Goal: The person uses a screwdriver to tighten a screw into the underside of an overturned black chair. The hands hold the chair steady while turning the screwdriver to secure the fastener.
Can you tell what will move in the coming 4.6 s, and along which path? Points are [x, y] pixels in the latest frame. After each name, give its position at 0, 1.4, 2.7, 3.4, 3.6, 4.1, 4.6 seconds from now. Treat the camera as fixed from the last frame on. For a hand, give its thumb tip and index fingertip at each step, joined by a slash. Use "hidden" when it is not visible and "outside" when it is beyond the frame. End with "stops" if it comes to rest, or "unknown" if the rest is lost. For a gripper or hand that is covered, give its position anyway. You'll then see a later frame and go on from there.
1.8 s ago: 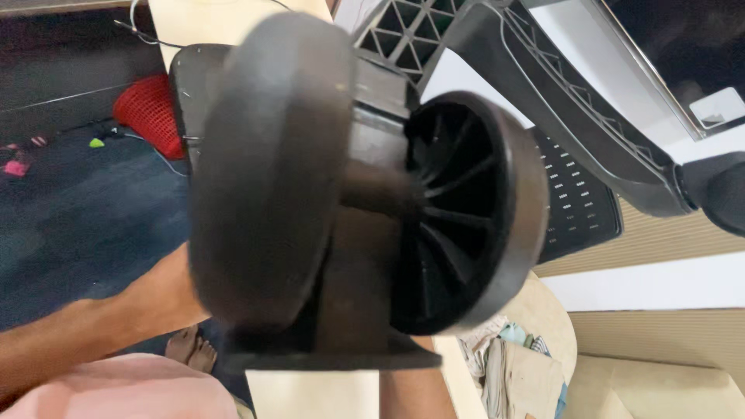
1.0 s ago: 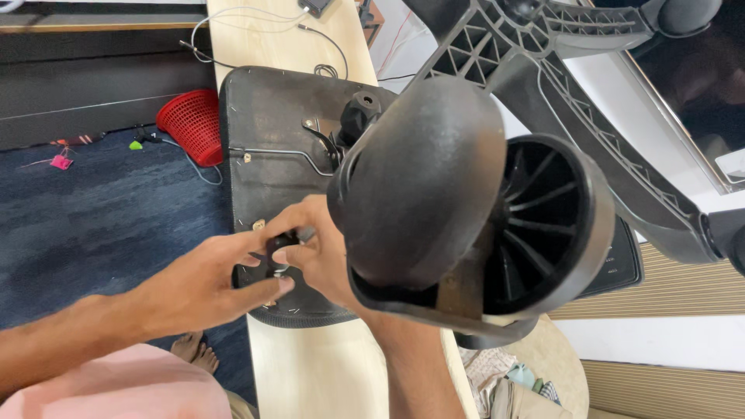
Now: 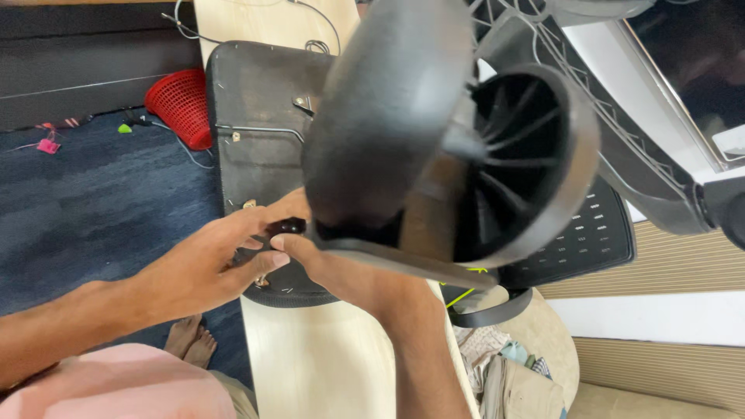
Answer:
black-handled screwdriver: [282, 230] [279, 233] [297, 240] [301, 232] [308, 222] [296, 236] [288, 238]
left hand: [286, 261]/[292, 226] [291, 261]/[291, 234] [305, 269]/[314, 233] [309, 256]/[306, 228] [303, 251]/[313, 222] [311, 266]/[312, 238] [322, 258]/[322, 250]
right hand: [275, 243]/[271, 221] [291, 229]/[292, 216] [308, 234]/[304, 221] [299, 201]/[313, 211] [301, 223]/[316, 218] [321, 231]/[340, 230] [280, 217]/[291, 217]

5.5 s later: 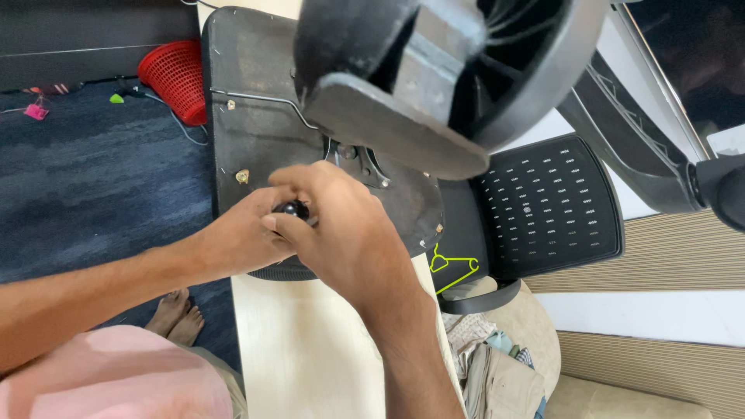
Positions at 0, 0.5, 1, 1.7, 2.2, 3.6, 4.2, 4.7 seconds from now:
left hand: [307, 238]/[311, 225] [301, 233]/[307, 197] [297, 232]/[296, 201] [295, 243]/[291, 203] [298, 246]/[299, 208] [289, 235]/[295, 198] [294, 244]/[291, 196] [290, 239]/[292, 197]
right hand: [267, 220]/[280, 180] [274, 224]/[274, 180] [275, 216]/[273, 178] [288, 209]/[327, 211] [289, 215]/[302, 213] [259, 212]/[268, 174] [284, 224]/[292, 207] [271, 217]/[288, 192]

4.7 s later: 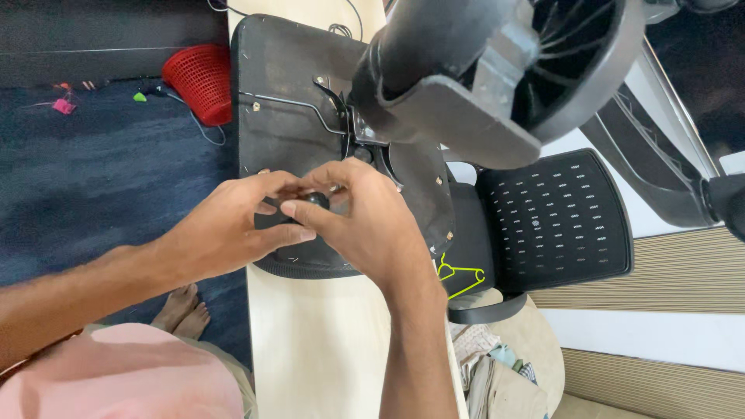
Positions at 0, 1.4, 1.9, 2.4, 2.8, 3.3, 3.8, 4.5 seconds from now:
left hand: [307, 233]/[311, 192] [301, 224]/[309, 187] [307, 230]/[308, 186] [310, 233]/[313, 183] [307, 226]/[309, 178] [299, 220]/[312, 173] [313, 237]/[327, 169] [306, 220]/[318, 173]
right hand: [293, 210]/[309, 186] [287, 211]/[286, 178] [292, 204]/[304, 177] [293, 212]/[311, 190] [297, 218]/[312, 195] [289, 205]/[291, 171] [287, 210]/[292, 186] [293, 202]/[287, 176]

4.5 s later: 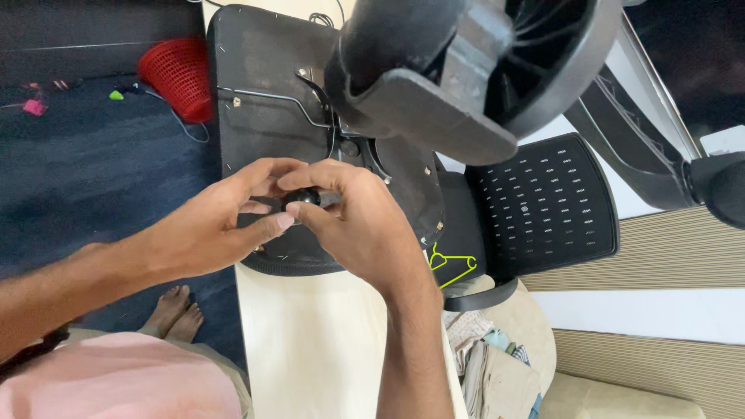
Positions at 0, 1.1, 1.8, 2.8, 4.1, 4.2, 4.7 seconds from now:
left hand: [295, 221]/[305, 172] [293, 223]/[300, 172] [302, 233]/[304, 180] [297, 223]/[300, 172] [299, 223]/[306, 174] [300, 224]/[309, 176] [303, 238]/[310, 178]
right hand: [279, 204]/[272, 178] [280, 215]/[293, 185] [291, 217]/[301, 196] [304, 210]/[304, 181] [287, 209]/[291, 182] [293, 205]/[292, 182] [294, 210]/[301, 195]

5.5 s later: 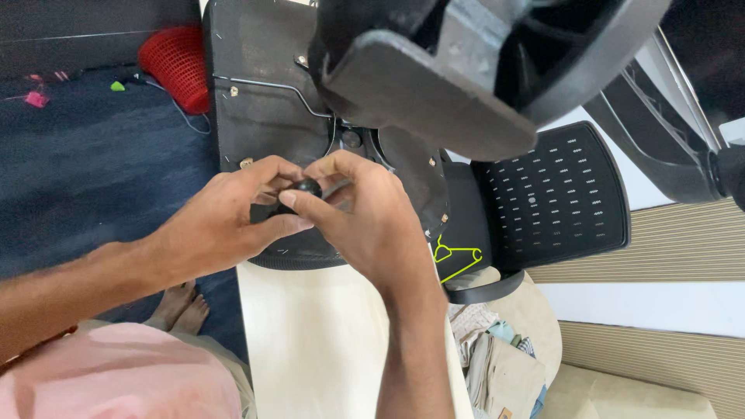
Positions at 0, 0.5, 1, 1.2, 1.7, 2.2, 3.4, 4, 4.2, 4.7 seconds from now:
black-handled screwdriver: [303, 192] [298, 198] [301, 202] [300, 200] [299, 205] [296, 206] [297, 206] [294, 208] [301, 195] [294, 208]
left hand: [306, 226]/[307, 188] [316, 231]/[308, 198] [311, 233]/[308, 191] [310, 230]/[310, 200] [317, 230]/[325, 196] [312, 232]/[317, 201] [311, 240]/[315, 201] [307, 233]/[304, 189] [306, 223]/[307, 158] [310, 233]/[301, 198]
right hand: [287, 196]/[305, 180] [306, 197]/[321, 200] [307, 208]/[301, 181] [302, 204]/[296, 180] [300, 190]/[320, 201] [299, 184]/[318, 198] [294, 210]/[279, 181] [285, 191]/[304, 196] [296, 203]/[290, 168] [287, 198]/[335, 216]

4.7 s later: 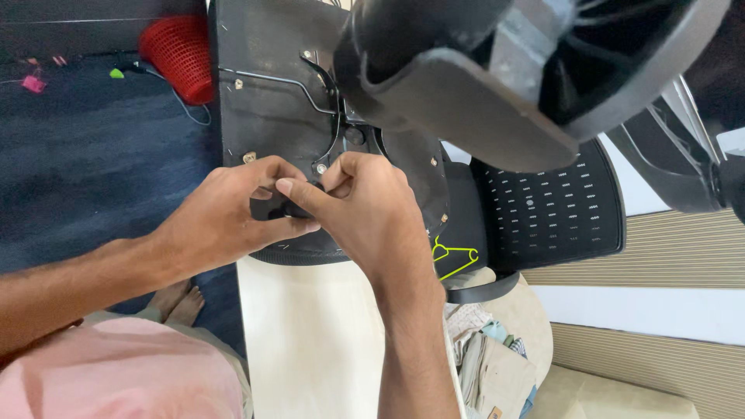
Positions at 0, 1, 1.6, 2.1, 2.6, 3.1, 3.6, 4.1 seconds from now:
black-handled screwdriver: [298, 204] [292, 205] [299, 201] [292, 208] [304, 189] [296, 198] [288, 212] [297, 200]
left hand: [313, 229]/[304, 194] [317, 228]/[321, 195] [312, 230]/[315, 201] [311, 235]/[325, 200] [320, 217]/[336, 187] [307, 225]/[314, 205] [312, 229]/[312, 210] [314, 219]/[312, 211]
right hand: [292, 193]/[338, 213] [295, 188]/[323, 220] [306, 200]/[315, 176] [292, 196]/[318, 217] [308, 198]/[306, 175] [311, 194]/[326, 199] [304, 189]/[310, 183] [304, 218]/[303, 182]

